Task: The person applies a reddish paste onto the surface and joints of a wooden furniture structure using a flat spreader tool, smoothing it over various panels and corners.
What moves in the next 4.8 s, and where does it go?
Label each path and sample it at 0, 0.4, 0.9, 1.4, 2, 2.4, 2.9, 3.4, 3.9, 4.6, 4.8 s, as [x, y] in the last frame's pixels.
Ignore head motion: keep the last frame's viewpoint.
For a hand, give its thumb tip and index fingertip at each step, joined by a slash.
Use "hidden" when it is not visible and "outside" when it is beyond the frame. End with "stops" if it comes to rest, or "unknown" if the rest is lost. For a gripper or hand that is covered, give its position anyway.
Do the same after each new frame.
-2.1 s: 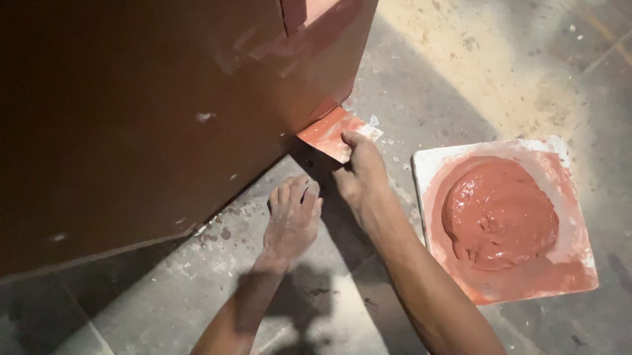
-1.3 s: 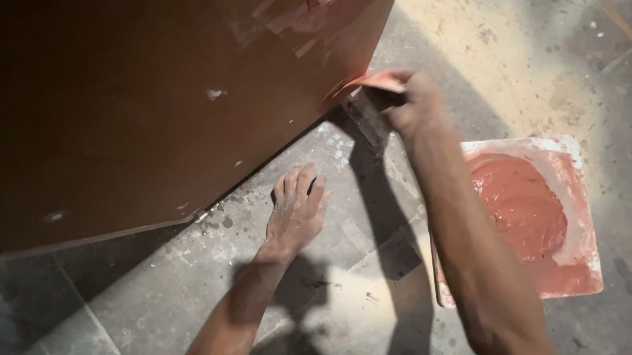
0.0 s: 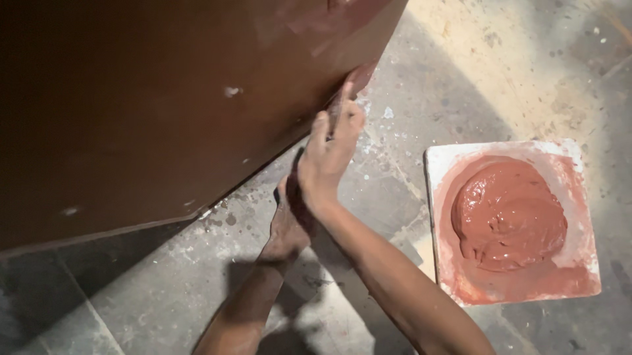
paste-stained flat spreader: [344, 99] [357, 127] [362, 110] [398, 98] [376, 115] [411, 24] [381, 64] [381, 91] outside [284, 77] [374, 77]
left hand: [322, 199]/[322, 171] [327, 191]/[320, 168] [326, 192]/[320, 171] [325, 189]/[319, 169] [324, 190]/[317, 173] [326, 186]/[319, 168] [325, 182]/[310, 158] [326, 186]/[319, 168] [321, 182]/[315, 163] [326, 177]/[317, 159] [327, 181]/[314, 159]
right hand: [332, 117]/[340, 107] [362, 135]/[357, 141] [367, 108]/[360, 110] [396, 105]/[386, 118] [372, 120]/[366, 119] [409, 35]/[405, 34] [379, 71]/[368, 73] [383, 89]/[381, 98] outside/[428, 1] [286, 98]/[299, 62] [367, 94]/[360, 87]

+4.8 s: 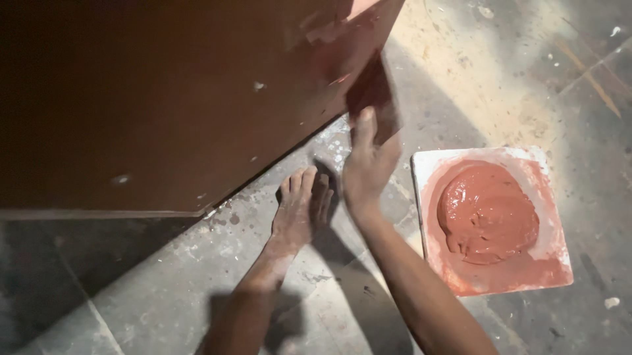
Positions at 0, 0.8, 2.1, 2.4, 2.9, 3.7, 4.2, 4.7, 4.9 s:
paste-stained flat spreader: [372, 99] [368, 101] [348, 130] [337, 124] [121, 263] [192, 186] [194, 219] [348, 157] [329, 139]
left hand: [327, 191]/[316, 171] [313, 234]/[312, 218] [289, 299]/[282, 284] [279, 303]/[272, 289] [176, 300]/[152, 287] [120, 327]/[101, 316] [139, 316]/[111, 309] [241, 275]/[233, 261] [240, 261]/[234, 248]
right hand: [366, 112]/[360, 106] [361, 103]/[352, 95] [347, 133]/[351, 141] [332, 129]/[330, 135] [136, 270]/[117, 243] [187, 212]/[193, 192] [218, 236]/[181, 213] [348, 178]/[346, 154] [325, 150]/[333, 136]

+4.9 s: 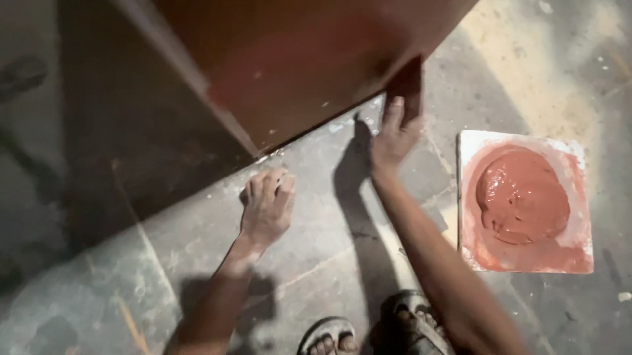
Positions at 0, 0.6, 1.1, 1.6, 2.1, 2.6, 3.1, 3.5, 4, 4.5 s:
paste-stained flat spreader: [405, 91] [405, 98] [366, 124] [334, 153] [280, 168] [251, 191] [248, 190] [409, 197] [590, 285] [606, 292]
gray metal scraper blade: hidden hidden hidden hidden hidden hidden hidden hidden [466, 241] [454, 246]
left hand: [292, 192]/[293, 177] [292, 190]/[291, 172] [238, 193]/[231, 181] [229, 223]/[220, 207] [230, 225]/[219, 210] [232, 226]/[219, 211] [236, 221]/[223, 206] [286, 232]/[283, 215] [471, 279]/[486, 262] [457, 285]/[470, 266]
right hand: [398, 101]/[408, 89] [401, 102]/[398, 93] [356, 126]/[364, 105] [329, 158]/[336, 137] [275, 179]/[280, 155] [245, 199]/[252, 174] [250, 196]/[251, 173] [426, 225]/[411, 199] [598, 303]/[594, 275] [605, 305]/[594, 289]

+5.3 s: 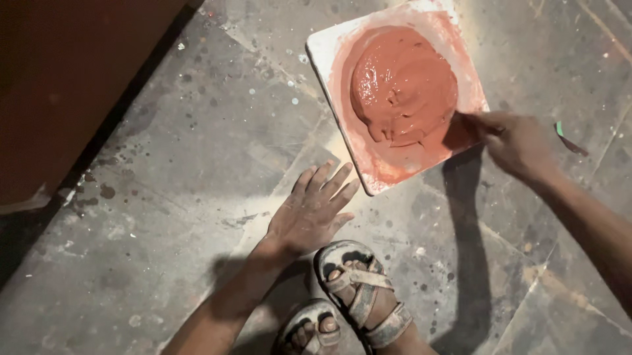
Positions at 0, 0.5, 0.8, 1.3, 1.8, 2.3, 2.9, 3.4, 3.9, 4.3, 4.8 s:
paste-stained flat spreader: [468, 128] [414, 160] [430, 159] [416, 186] [429, 183] [401, 189] [231, 180] outside outside outside outside
gray metal scraper blade: [316, 166] [316, 166] [316, 166] [316, 166] [316, 166] [315, 170] hidden hidden hidden hidden outside
left hand: [351, 219]/[357, 181] [348, 217]/[349, 180] [347, 214]/[350, 179] [344, 204]/[342, 169] [342, 206]/[341, 171] [333, 200]/[328, 170] [83, 252]/[41, 233] outside outside outside outside
right hand: [487, 129]/[467, 107] [433, 175]/[408, 154] [446, 177]/[423, 155] [435, 197]/[405, 181] [457, 195]/[437, 171] [426, 208]/[400, 189] [236, 196]/[236, 181] outside outside outside outside

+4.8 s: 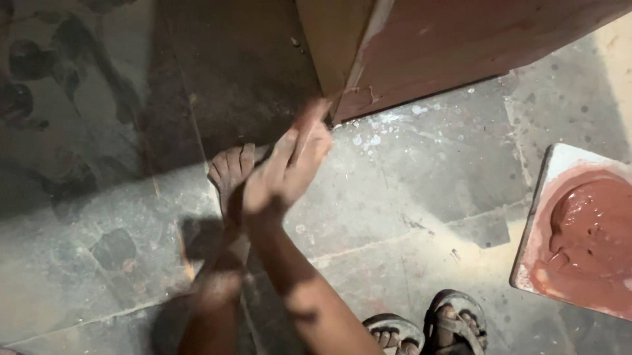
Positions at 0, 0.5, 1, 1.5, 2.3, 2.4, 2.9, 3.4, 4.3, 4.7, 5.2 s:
paste-stained flat spreader: [308, 126] [386, 156] outside [434, 59] hidden hidden outside [323, 98] [364, 127] [371, 132] [368, 127]
gray metal scraper blade: [252, 158] hidden hidden hidden hidden hidden hidden hidden [271, 155] hidden hidden
left hand: [282, 155]/[280, 133] [269, 158]/[251, 136] [259, 160]/[242, 148] [249, 182]/[234, 160] [325, 190]/[315, 164] [325, 184]/[313, 154] [278, 164]/[266, 139] [271, 173]/[259, 148] [290, 168]/[272, 147] [287, 169]/[268, 147] [282, 165]/[263, 146]
right hand: [290, 139]/[313, 112] [390, 177]/[382, 173] [390, 25]/outside [435, 134]/[381, 63] unknown

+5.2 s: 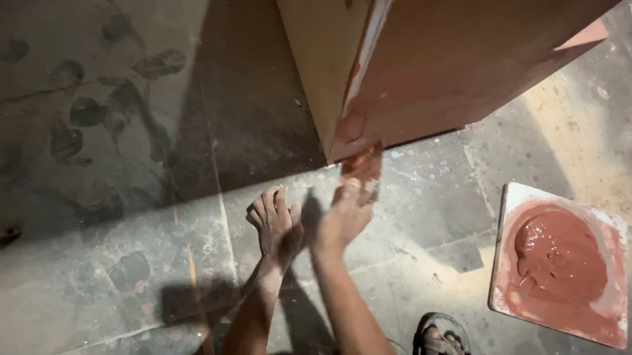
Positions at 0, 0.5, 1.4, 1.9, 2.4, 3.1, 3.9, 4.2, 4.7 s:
paste-stained flat spreader: [361, 175] [368, 110] [387, 172] outside outside [412, 153] [377, 166] hidden [362, 172]
left hand: [297, 204]/[283, 189] [278, 183]/[270, 161] unknown
right hand: [348, 181]/[357, 166] [352, 129]/[350, 117] [379, 169]/[387, 157] [453, 1]/outside [378, 18]/outside [405, 164]/[386, 121] [362, 172]/[349, 128] unknown

